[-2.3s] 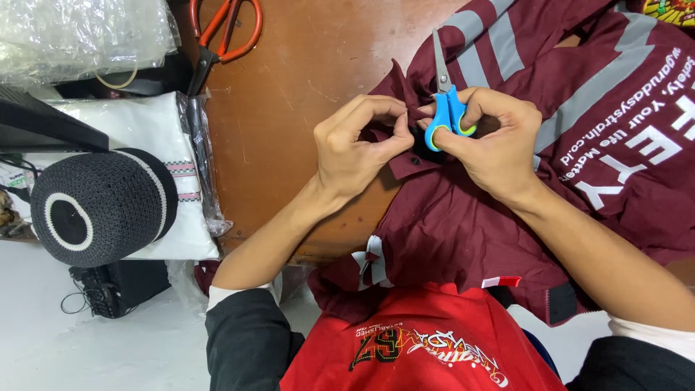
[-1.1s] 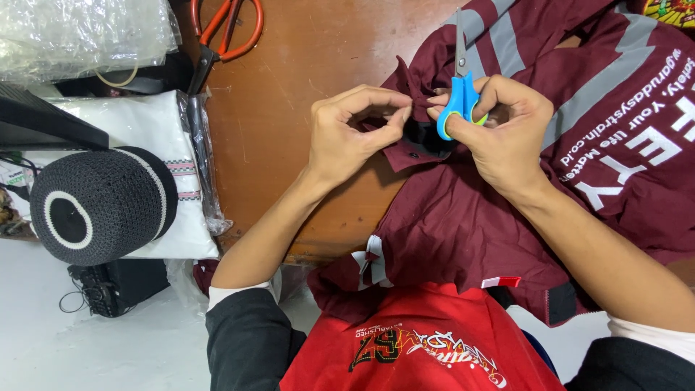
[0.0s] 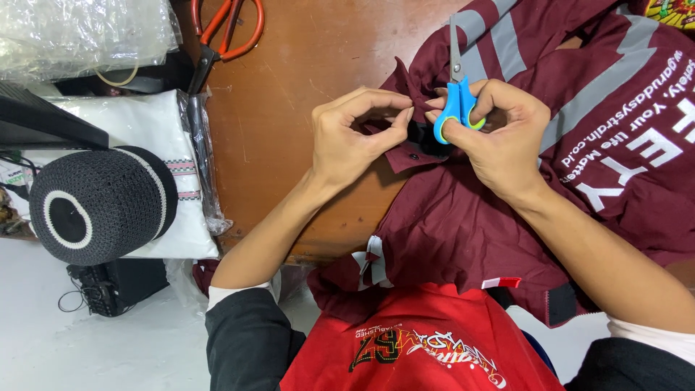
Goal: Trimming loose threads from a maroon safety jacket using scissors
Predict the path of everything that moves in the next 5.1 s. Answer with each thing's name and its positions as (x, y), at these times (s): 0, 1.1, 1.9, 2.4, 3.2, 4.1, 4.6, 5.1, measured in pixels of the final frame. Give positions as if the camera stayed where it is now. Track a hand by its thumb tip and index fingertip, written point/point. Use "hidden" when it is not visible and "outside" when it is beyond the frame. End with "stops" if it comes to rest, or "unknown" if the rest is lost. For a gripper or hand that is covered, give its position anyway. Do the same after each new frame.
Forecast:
small blue-handled scissors: (457, 90) (422, 134) (428, 132) (457, 84) (427, 110) stops
maroon safety jacket: (534, 163) (511, 151) (509, 149) (527, 152) (529, 152) (517, 150) stops
left hand: (411, 112)/(410, 104) (385, 99)/(386, 95) (386, 97)/(387, 93) (414, 108)/(410, 91) (377, 89)/(376, 83) (369, 89)/(365, 85) stops
right hand: (433, 119)/(465, 131) (417, 164)/(434, 182) (420, 164)/(438, 182) (452, 113)/(478, 125) (431, 124)/(450, 120) (436, 127)/(454, 131) stops

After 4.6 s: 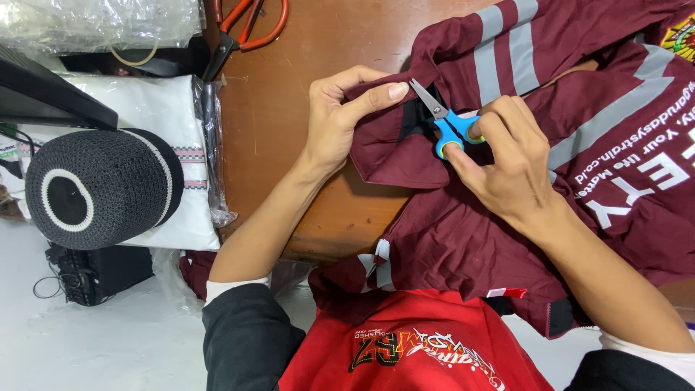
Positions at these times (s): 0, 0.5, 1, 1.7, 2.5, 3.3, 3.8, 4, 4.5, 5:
small blue-handled scissors: (445, 119) (447, 120) (464, 109) (491, 101) (480, 100) (480, 94) (489, 88) (492, 84) (486, 99) (488, 95)
maroon safety jacket: (548, 163) (547, 164) (550, 163) (555, 165) (564, 174) stops
left hand: (399, 90)/(401, 85) (403, 91)/(400, 85) (402, 90)/(399, 88) (422, 109)/(429, 86) (434, 122)/(435, 114) (442, 129)/(442, 121) (438, 120)/(441, 117) (439, 115)/(442, 112) (440, 122)/(447, 118) (452, 130)/(444, 107)
right hand: (454, 132)/(480, 141) (455, 132)/(480, 140) (473, 126)/(491, 137) (459, 123)/(505, 119) (466, 130)/(506, 134) (463, 127)/(494, 126) (472, 118)/(512, 128) (466, 114)/(510, 126) (469, 123)/(498, 138) (466, 120)/(505, 137)

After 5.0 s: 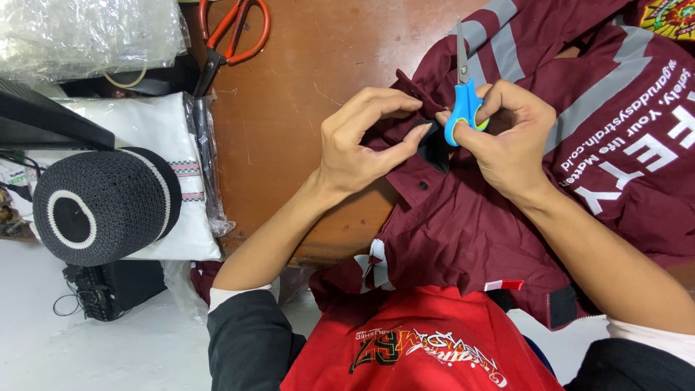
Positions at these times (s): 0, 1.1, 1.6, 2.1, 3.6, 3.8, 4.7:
small blue-handled scissors: (464, 90) (460, 94) (450, 154) (459, 145) (449, 115) (462, 98) (461, 103)
maroon safety jacket: (541, 163) (542, 163) (529, 155) (528, 157) (530, 158) (529, 157) (545, 167)
left hand: (428, 127)/(416, 106) (414, 115)/(416, 110) (409, 115)/(410, 110) (410, 115)/(413, 110) (351, 135)/(371, 69) (352, 118)/(374, 92) (413, 133)/(418, 88)
right hand: (445, 116)/(483, 130) (435, 116)/(469, 123) (446, 193)/(482, 207) (455, 186)/(493, 199) (440, 151)/(466, 162) (441, 135)/(472, 145) (440, 139)/(482, 143)

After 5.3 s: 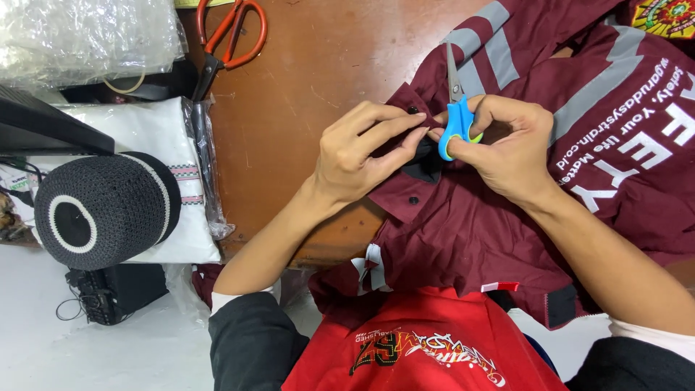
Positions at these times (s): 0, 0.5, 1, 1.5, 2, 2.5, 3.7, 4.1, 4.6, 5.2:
small blue-handled scissors: (457, 106) (461, 96) (447, 132) (432, 136) (433, 135) (428, 141) (449, 123) (470, 87) (461, 93) (462, 91)
maroon safety jacket: (541, 165) (541, 165) (532, 161) (527, 160) (527, 160) (527, 162) (539, 163) (552, 165) stops
left hand: (419, 127)/(424, 121) (404, 112)/(406, 109) (388, 102)/(391, 94) (388, 106)/(392, 96) (389, 106)/(394, 97) (344, 53)/(349, 48) (397, 103)/(403, 100) (424, 125)/(429, 121) (418, 127)/(427, 118) (416, 123)/(419, 122)
right hand: (445, 138)/(469, 141) (449, 129)/(475, 136) (451, 174)/(461, 179) (427, 168)/(450, 186) (427, 168)/(459, 186) (422, 176)/(465, 188) (449, 173)/(466, 161) (463, 120)/(489, 126) (453, 127)/(474, 127) (456, 126)/(475, 126)

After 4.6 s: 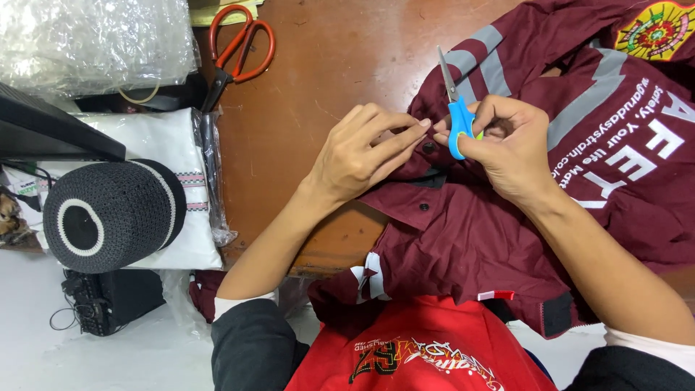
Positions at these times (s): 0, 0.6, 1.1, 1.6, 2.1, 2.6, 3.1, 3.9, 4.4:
small blue-handled scissors: (456, 108) (457, 105) (454, 108) (453, 109) (452, 109) (454, 107) (453, 108) (449, 112) (440, 159)
left hand: (416, 137)/(424, 130) (414, 134)/(416, 132) (418, 133)/(424, 125) (415, 135)/(419, 134) (413, 138)/(416, 137) (409, 131)/(410, 130) (417, 134)/(420, 115) (412, 126)/(415, 128) (388, 108)/(399, 116)
right hand: (448, 139)/(468, 139) (451, 138)/(470, 138) (449, 141)/(467, 140) (444, 145)/(460, 142) (444, 143)/(461, 142) (447, 140)/(466, 141) (445, 144)/(463, 142) (439, 147)/(459, 145) (441, 198)/(460, 212)

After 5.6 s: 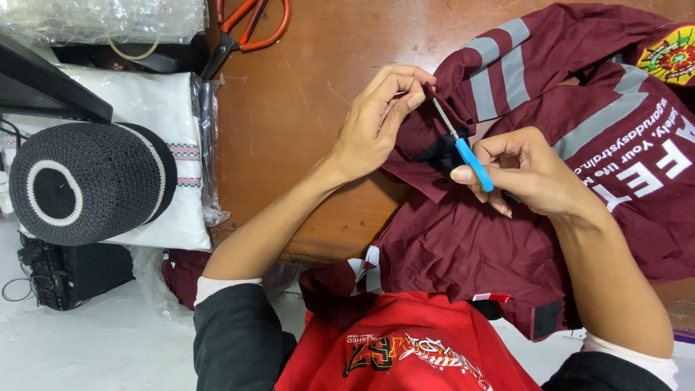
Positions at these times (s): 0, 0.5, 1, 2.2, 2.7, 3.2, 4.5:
small blue-handled scissors: (460, 144) (458, 143) (459, 145) (498, 108) (488, 97) (493, 96) (485, 107)
left hand: (415, 91)/(420, 105) (415, 93)/(421, 106) (413, 92)/(419, 104) (414, 91)/(430, 92) outside/(318, 10) unknown
right hand: (456, 175)/(486, 194) (452, 178)/(490, 189) (451, 179)/(492, 190) (474, 135)/(513, 144) (477, 127)/(505, 140) (475, 130)/(500, 138) (470, 136)/(504, 144)

